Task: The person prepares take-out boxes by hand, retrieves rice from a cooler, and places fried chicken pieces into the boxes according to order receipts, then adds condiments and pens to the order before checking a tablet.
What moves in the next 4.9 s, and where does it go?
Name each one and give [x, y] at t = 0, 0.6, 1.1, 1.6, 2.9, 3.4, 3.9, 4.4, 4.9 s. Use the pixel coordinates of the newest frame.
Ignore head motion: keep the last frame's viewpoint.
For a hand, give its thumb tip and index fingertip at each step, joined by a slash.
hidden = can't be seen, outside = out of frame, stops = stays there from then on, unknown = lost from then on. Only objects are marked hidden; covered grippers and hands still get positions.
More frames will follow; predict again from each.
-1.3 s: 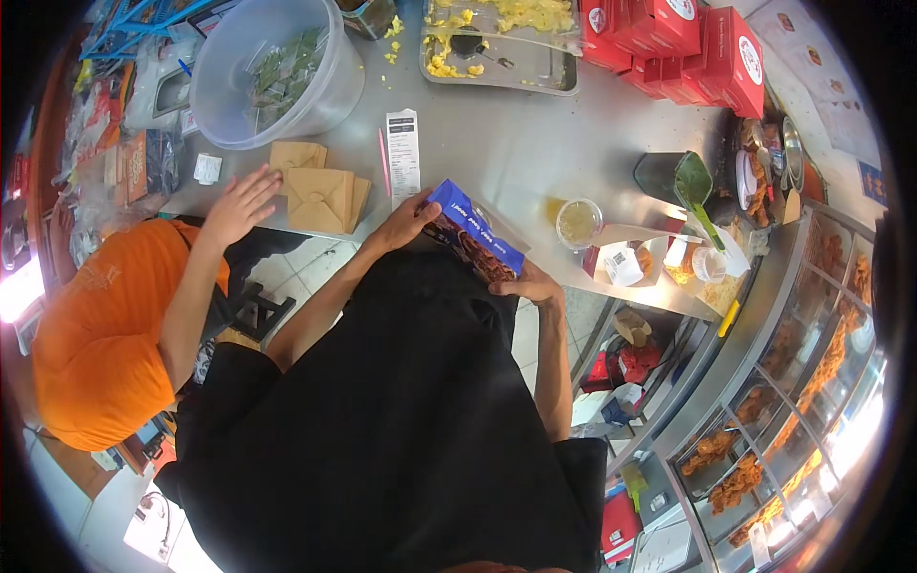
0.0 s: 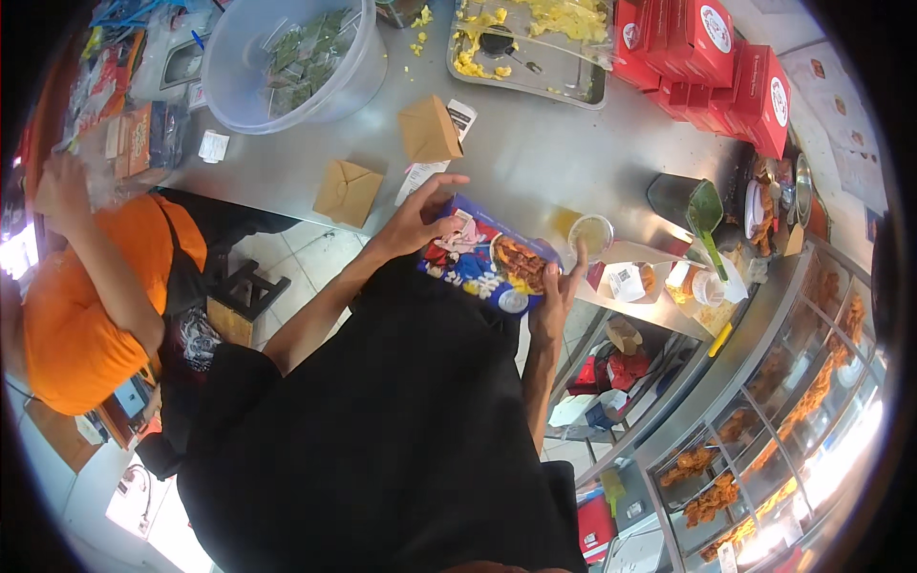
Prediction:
blue printed take-out box: [487, 258] [488, 253] [490, 247] [485, 234] [490, 242] [484, 237] [499, 252] [383, 210] [295, 169]
brown paper-wrapped packet: [428, 130] [444, 115] [337, 193] [337, 193] hidden hidden hidden hidden hidden
brown paper-wrapped packet: [348, 192] [348, 192] [348, 192] [348, 192] [283, 180] [229, 157] stops
white order receipt: [436, 152] [436, 152] [436, 152] [436, 152] [436, 152] [436, 152] [428, 149] [290, 174] [238, 171]
left hand: [461, 225]/[466, 187] [452, 125]/[421, 86] [321, 199]/[298, 176] [346, 209]/[391, 204] [329, 180]/[329, 166] [370, 147]/[364, 136] [439, 127]/[423, 101] [304, 155]/[291, 133] [278, 137]/[285, 134]
right hand: [552, 260]/[556, 243] [570, 250]/[547, 244] [570, 240]/[546, 235] [556, 227]/[532, 223] [565, 244]/[543, 237] [558, 228]/[537, 223] [564, 235]/[541, 231] [437, 165]/[434, 176] [340, 154]/[361, 140]

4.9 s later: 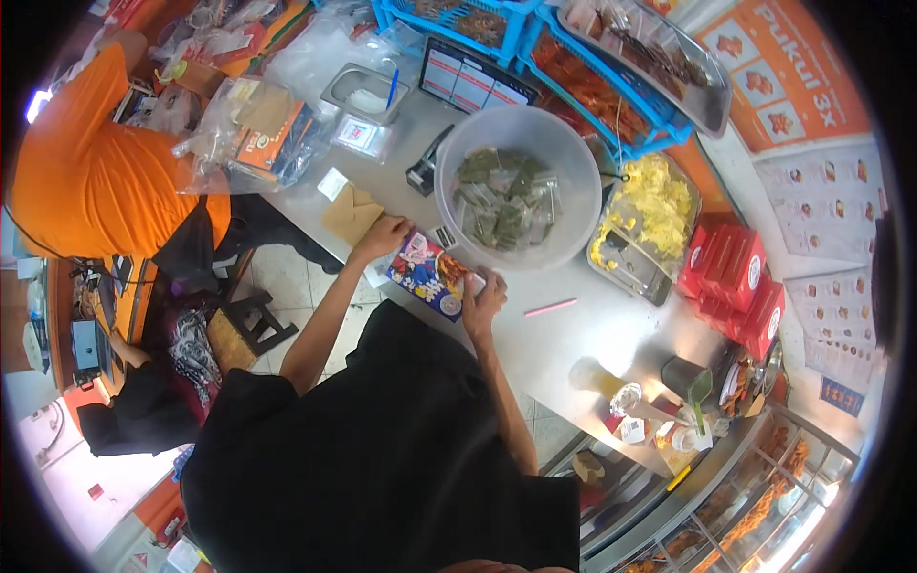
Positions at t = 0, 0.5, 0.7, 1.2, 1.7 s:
black tablet: [476, 80] [476, 80] [484, 83] [484, 85] [476, 17]
left hand: [412, 226]/[414, 225] [439, 94]/[429, 72] [453, 66]/[446, 40] [448, 76]/[441, 75] [359, 6]/[370, 9]
right hand: [470, 276]/[486, 270] [492, 294]/[496, 288] [502, 306]/[504, 299] [504, 305]/[503, 303] [635, 284]/[618, 280]

